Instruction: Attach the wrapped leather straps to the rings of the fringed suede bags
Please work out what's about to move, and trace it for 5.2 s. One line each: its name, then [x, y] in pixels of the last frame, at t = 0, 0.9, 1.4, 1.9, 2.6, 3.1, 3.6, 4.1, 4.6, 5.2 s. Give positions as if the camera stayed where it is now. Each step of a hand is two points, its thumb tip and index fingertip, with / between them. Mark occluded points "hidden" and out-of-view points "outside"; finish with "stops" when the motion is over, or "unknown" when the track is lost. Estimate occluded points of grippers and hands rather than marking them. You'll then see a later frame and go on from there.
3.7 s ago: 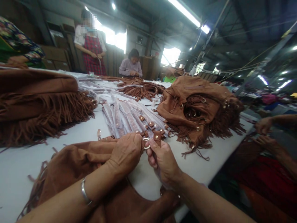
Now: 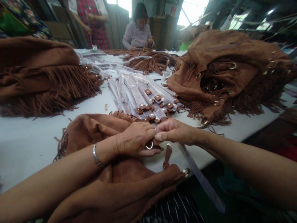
brown fringed suede bag: [118, 173] [116, 170] [116, 170] [120, 170] [107, 172] [120, 195] [120, 195] [120, 195] [120, 195] [106, 175]
plastic-wrapped leather strap: [195, 168] [193, 175] [190, 176] [195, 165] [195, 160] [174, 143] [177, 134] [137, 102] [188, 127] [194, 137]
left hand: [160, 151]/[152, 142] [151, 137]/[145, 134] [150, 131]/[146, 130] [155, 147]/[154, 134] [140, 128]/[135, 125] [160, 117]/[147, 124] [150, 115]/[142, 125] [123, 82]/[131, 92] [160, 100]/[155, 104] [162, 152]/[158, 145]
right hand: [157, 139]/[160, 144] [153, 134]/[160, 141] [153, 130]/[157, 143] [156, 135]/[161, 143] [199, 154]/[183, 153] [180, 149]/[177, 149] [170, 138]/[167, 135] [128, 108]/[123, 114] [131, 84]/[129, 93] [172, 119]/[170, 123]

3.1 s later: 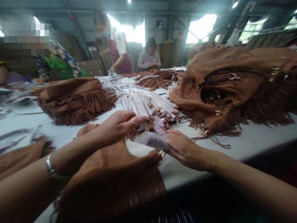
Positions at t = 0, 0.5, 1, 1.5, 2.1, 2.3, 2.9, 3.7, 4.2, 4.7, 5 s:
brown fringed suede bag: [107, 170] [107, 170] [107, 170] [107, 170] [107, 163] [108, 162] [100, 153] [95, 152] [93, 151] stops
plastic-wrapped leather strap: [153, 140] [141, 128] [118, 110] [149, 125] [176, 139] [176, 139] [155, 143] [156, 140] [155, 140] stops
left hand: [143, 121]/[137, 127] [131, 118]/[129, 126] [119, 100]/[126, 106] [145, 110]/[146, 113] [157, 155]/[153, 149] [149, 148]/[147, 148] [145, 145]/[142, 145] [145, 151]/[145, 147] [144, 151]/[143, 149] stops
right hand: [165, 149]/[166, 151] [151, 137]/[153, 137] [122, 116]/[121, 120] [123, 101]/[122, 106] [162, 125]/[161, 129] [166, 133]/[164, 136] [150, 135]/[150, 143] [151, 155]/[160, 162] [149, 155]/[159, 162] [148, 154]/[158, 164] [147, 154]/[158, 165]

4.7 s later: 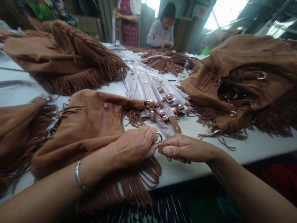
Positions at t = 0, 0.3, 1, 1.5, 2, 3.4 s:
left hand: [153, 143]/[151, 140] [153, 143]/[151, 140] [153, 147]/[151, 143] [153, 145]/[151, 143] [154, 150]/[152, 147] [156, 154]/[150, 149]
right hand: [163, 150]/[171, 161] [162, 149]/[170, 161] [162, 151]/[168, 162] [161, 148]/[168, 163] [163, 148]/[173, 158] [160, 152]/[164, 156]

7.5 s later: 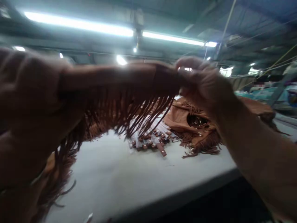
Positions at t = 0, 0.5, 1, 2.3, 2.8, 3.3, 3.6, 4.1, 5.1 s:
brown fringed suede bag: [123, 84] [108, 164] [103, 155] [103, 155] [103, 155] [103, 155] [103, 155] [110, 162] [98, 164]
plastic-wrapped leather strap: [155, 139] [155, 139] [153, 138] [154, 150] [147, 147] [147, 146] [149, 144] [171, 118] [165, 142]
right hand: [181, 71]/[178, 66] [155, 166]/[152, 168] [155, 141]/[159, 146] unknown

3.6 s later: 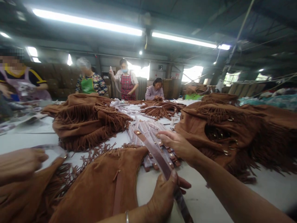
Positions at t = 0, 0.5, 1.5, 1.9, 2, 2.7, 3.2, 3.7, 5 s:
brown fringed suede bag: [102, 189] [111, 198] [93, 199] [98, 203] [98, 200] [100, 194] [100, 192] [103, 191] [105, 189]
plastic-wrapped leather strap: [169, 177] [201, 137] [193, 173] [192, 182] [190, 180] [183, 178] [183, 175] [186, 177] [189, 178]
left hand: [174, 168]/[185, 184] [149, 147]/[145, 148] [145, 159]/[144, 161] [148, 166]/[150, 167] [149, 167]/[150, 167] [148, 168]/[150, 170] [148, 167]/[149, 169] [149, 169]/[150, 171] [161, 177]/[163, 167]
right hand: [160, 137]/[158, 137] [158, 141]/[162, 147] [167, 154]/[170, 160] [161, 159]/[164, 165] [161, 158]/[163, 165] [159, 160]/[161, 169] [162, 162]/[161, 169] [162, 163]/[162, 169] [163, 168]/[165, 173]

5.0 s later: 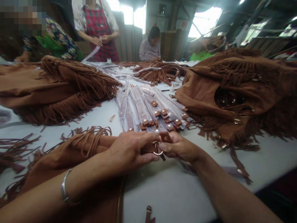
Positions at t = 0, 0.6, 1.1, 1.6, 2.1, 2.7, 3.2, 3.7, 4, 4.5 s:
brown fringed suede bag: [70, 180] [71, 179] [72, 181] [72, 181] [72, 181] [72, 182] [69, 185] [65, 188] [67, 188] [72, 177]
plastic-wrapped leather strap: [204, 170] [214, 159] [214, 163] [214, 164] [212, 164] [214, 161] [210, 162] [206, 163] [207, 161] [207, 158]
left hand: [156, 157]/[159, 144] [157, 154]/[159, 140] [157, 154]/[161, 141] [156, 155]/[158, 143] [157, 156]/[159, 144] [157, 161]/[159, 150] [157, 162]/[158, 150] [158, 163]/[156, 154] [161, 170]/[152, 156] [162, 171]/[153, 164]
right hand: [159, 147]/[161, 150] [170, 131]/[164, 148] [163, 135]/[166, 147] [161, 137]/[162, 149] [163, 134]/[164, 147] [163, 143]/[167, 156] [164, 145]/[168, 157] [164, 147]/[166, 161] [165, 149]/[168, 163] [166, 153]/[171, 165]

